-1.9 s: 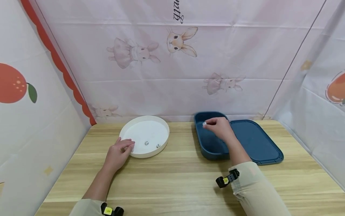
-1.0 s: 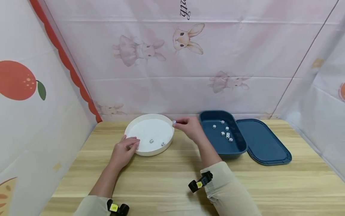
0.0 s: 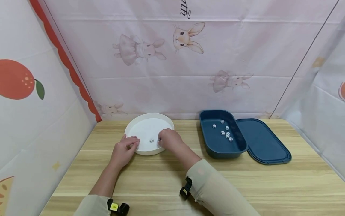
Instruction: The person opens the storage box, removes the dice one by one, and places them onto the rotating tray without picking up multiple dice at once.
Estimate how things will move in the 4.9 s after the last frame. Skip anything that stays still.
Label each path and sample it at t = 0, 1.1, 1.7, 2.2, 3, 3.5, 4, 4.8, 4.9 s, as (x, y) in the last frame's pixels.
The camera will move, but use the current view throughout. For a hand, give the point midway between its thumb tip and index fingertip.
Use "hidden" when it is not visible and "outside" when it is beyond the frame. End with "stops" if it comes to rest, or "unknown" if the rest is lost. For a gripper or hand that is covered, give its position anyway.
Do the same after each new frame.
right hand: (158, 141) (162, 136) (191, 123) (213, 123) (220, 131) (221, 134) (222, 133) (218, 136) (218, 137)

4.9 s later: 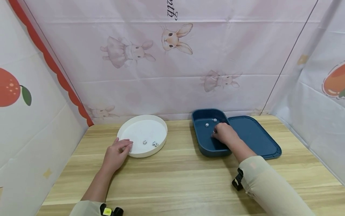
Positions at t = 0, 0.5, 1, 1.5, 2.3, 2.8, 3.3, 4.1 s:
small white die: (214, 131) (212, 131) (211, 131) (204, 126) (182, 125) (161, 132) (152, 138) (150, 142)
right hand: (211, 136) (210, 134) (207, 132) (201, 126) (178, 125) (157, 133) (149, 139) (147, 141)

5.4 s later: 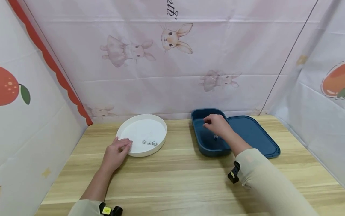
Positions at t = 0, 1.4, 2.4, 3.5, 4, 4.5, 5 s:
small white die: hidden (206, 124) (202, 119) (147, 134) (140, 145) (141, 147) (142, 150)
right hand: (200, 123) (203, 125) (199, 120) (144, 135) (137, 146) (138, 147) (142, 144)

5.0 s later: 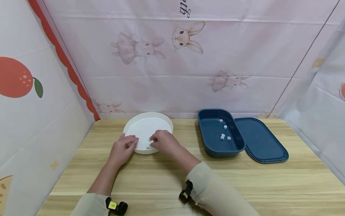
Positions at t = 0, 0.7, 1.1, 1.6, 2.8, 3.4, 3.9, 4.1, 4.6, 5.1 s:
small white die: (229, 138) hidden hidden hidden (221, 135) (215, 131) (197, 128) (187, 129) (167, 132) (164, 133)
right hand: (148, 142) (201, 141) (222, 143) (223, 136) (221, 136) (212, 132) (194, 130) (183, 131) (164, 133) (161, 134)

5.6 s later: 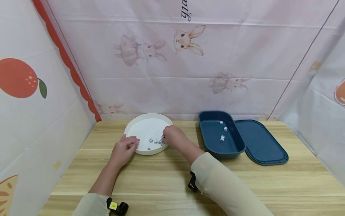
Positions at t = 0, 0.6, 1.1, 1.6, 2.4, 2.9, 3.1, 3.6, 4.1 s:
small white die: (222, 139) (222, 139) (222, 139) (222, 139) (221, 139) (219, 138) (216, 135) (207, 125) (180, 127)
right hand: (162, 140) (166, 134) (201, 126) (221, 133) (219, 139) (217, 139) (214, 136) (204, 127) (176, 129)

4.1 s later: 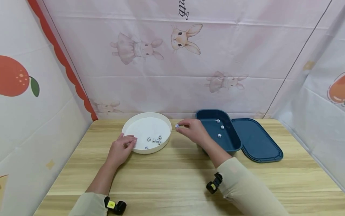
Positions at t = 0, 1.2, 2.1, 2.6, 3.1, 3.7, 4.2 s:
small white die: (177, 126) (154, 141) stops
right hand: (174, 127) (152, 141) (153, 140) (179, 128) (215, 125) (215, 137) (213, 138)

